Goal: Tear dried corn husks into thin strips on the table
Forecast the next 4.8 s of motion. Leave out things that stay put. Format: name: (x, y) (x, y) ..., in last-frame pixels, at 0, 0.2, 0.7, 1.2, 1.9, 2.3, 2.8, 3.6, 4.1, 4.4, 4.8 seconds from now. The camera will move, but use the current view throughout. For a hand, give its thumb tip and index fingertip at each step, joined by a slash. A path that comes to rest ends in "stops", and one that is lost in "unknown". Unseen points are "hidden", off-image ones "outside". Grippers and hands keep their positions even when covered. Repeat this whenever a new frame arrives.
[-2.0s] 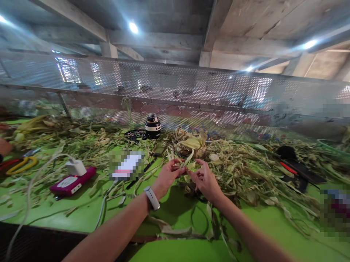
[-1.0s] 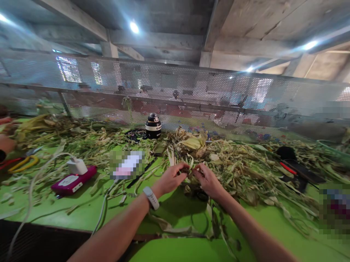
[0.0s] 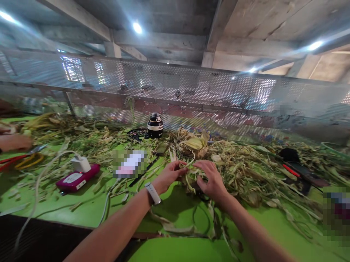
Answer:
pale green corn husk strip: (188, 167) (186, 175) (191, 170) (194, 168) (191, 170) (192, 170) (191, 171) (191, 179) (198, 188) (199, 190) (194, 174)
left hand: (191, 170)/(188, 167) (191, 170)/(188, 170) (194, 173)/(190, 174) (195, 174)/(192, 172) (192, 170)/(188, 171) (194, 174)/(191, 172) (195, 179)/(191, 175) (194, 185)/(194, 186) (200, 195)/(203, 194) (199, 192)/(201, 193) (195, 174)/(195, 173)
right hand: (198, 177)/(192, 169) (193, 184)/(184, 177) (196, 172)/(192, 170) (197, 167)/(199, 172) (194, 173)/(196, 172) (194, 173)/(198, 167) (194, 175)/(197, 165) (191, 178)/(195, 178) (196, 173)/(201, 178) (197, 169)/(206, 183) (197, 172)/(204, 179)

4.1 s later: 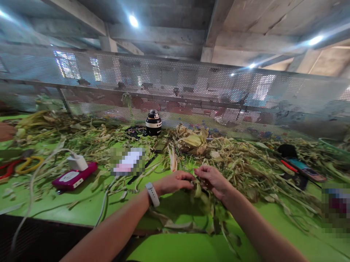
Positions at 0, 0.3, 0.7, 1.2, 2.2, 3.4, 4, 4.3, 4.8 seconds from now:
pale green corn husk strip: (197, 185) (197, 187) (193, 171) (193, 171) (192, 167) (191, 166) (193, 168) stops
left hand: (199, 191)/(202, 190) (198, 189)/(200, 189) (194, 171)/(194, 170) (195, 172)/(195, 168) (195, 174)/(194, 171) (191, 168)/(187, 164) (193, 171)/(189, 170) (193, 173)/(191, 171) (196, 174)/(192, 178)
right hand: (194, 170)/(200, 175) (196, 166)/(205, 179) (196, 169)/(202, 176) (194, 170)/(197, 173) (194, 167)/(197, 170) (194, 168)/(198, 166) (195, 167)/(198, 169) stops

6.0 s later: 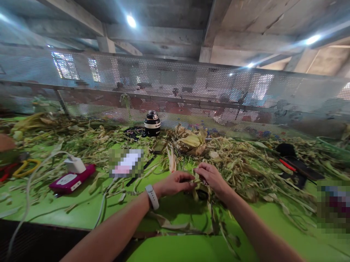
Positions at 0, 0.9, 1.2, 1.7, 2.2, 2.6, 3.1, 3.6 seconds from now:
pale green corn husk strip: (196, 181) (194, 186) (190, 169) (189, 164) (185, 162) stops
left hand: (198, 186)/(197, 188) (201, 192)/(189, 196) (193, 171)/(188, 178) (191, 168)/(187, 174) (189, 165)/(191, 166) (187, 161)/(188, 163) (184, 161)/(183, 166) (188, 163)/(185, 166)
right hand: (194, 169)/(199, 174) (191, 167)/(195, 173) (196, 163)/(200, 175) (202, 161)/(204, 161) (187, 172)/(186, 173) (185, 177)/(188, 183) (194, 167)/(196, 175) (190, 169)/(195, 177)

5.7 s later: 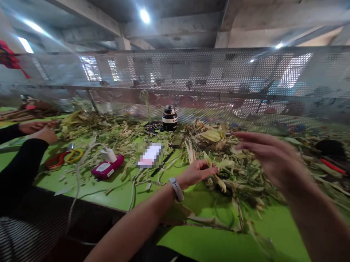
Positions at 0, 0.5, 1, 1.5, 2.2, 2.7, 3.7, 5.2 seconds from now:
pale green corn husk strip: (213, 172) (214, 175) (211, 169) (213, 169) (202, 156) (200, 157) (201, 155) (206, 159)
left hand: (220, 171)/(217, 174) (221, 176)/(215, 181) (212, 162)/(213, 172) (218, 170)/(216, 175) (208, 156)/(209, 156) (208, 158)/(206, 157) (199, 151)/(203, 154) (205, 167)/(210, 164)
right hand: (236, 147)/(228, 141) (210, 164)/(209, 164) (216, 157)/(221, 170) (216, 157)/(222, 165) (209, 164)/(215, 172) (200, 172)/(208, 180) (218, 154)/(215, 166) (209, 163)/(211, 164)

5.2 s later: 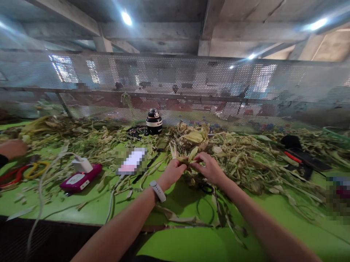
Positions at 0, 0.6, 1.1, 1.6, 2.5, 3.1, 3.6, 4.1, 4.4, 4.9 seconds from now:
left hand: (188, 167)/(192, 163) (191, 160)/(190, 157) (188, 158)/(184, 158) (189, 164)/(191, 165) (191, 161)/(189, 157) (188, 158)/(185, 155) (188, 162)/(190, 160) (187, 158)/(185, 158) (188, 159)/(186, 160) (193, 164)/(192, 160)
right hand: (191, 163)/(193, 163) (191, 161)/(193, 159) (191, 164)/(192, 165) (194, 159)/(194, 162) (191, 158)/(193, 160) (190, 166)/(187, 166) (194, 158)/(195, 160) (199, 156)/(197, 153) (193, 163)/(193, 161) (193, 161)/(194, 164)

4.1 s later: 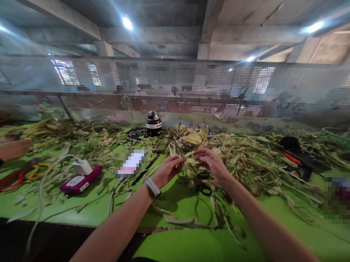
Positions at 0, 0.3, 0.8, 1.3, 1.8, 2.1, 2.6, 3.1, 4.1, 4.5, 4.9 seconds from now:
pale green corn husk strip: (188, 157) (189, 160) (190, 161) (189, 165) (190, 171) (193, 172) (190, 164) (192, 166) (185, 160) (183, 158) (181, 161)
left hand: (185, 159)/(183, 160) (187, 161)/(185, 162) (192, 165)/(190, 161) (190, 171)/(191, 171) (190, 172)/(192, 178) (197, 175)/(189, 182) (195, 168)/(192, 175) (194, 167)/(189, 174) (189, 161)/(187, 162) (188, 159)/(186, 157) (186, 157)/(186, 156)
right hand: (198, 157)/(196, 154) (192, 164)/(191, 163) (191, 162)/(193, 166) (192, 162)/(194, 162) (188, 164)/(194, 168) (189, 163)/(193, 168) (194, 158)/(199, 167) (197, 154)/(202, 165) (186, 167)/(192, 174) (185, 166)/(188, 172) (181, 171)/(185, 178)

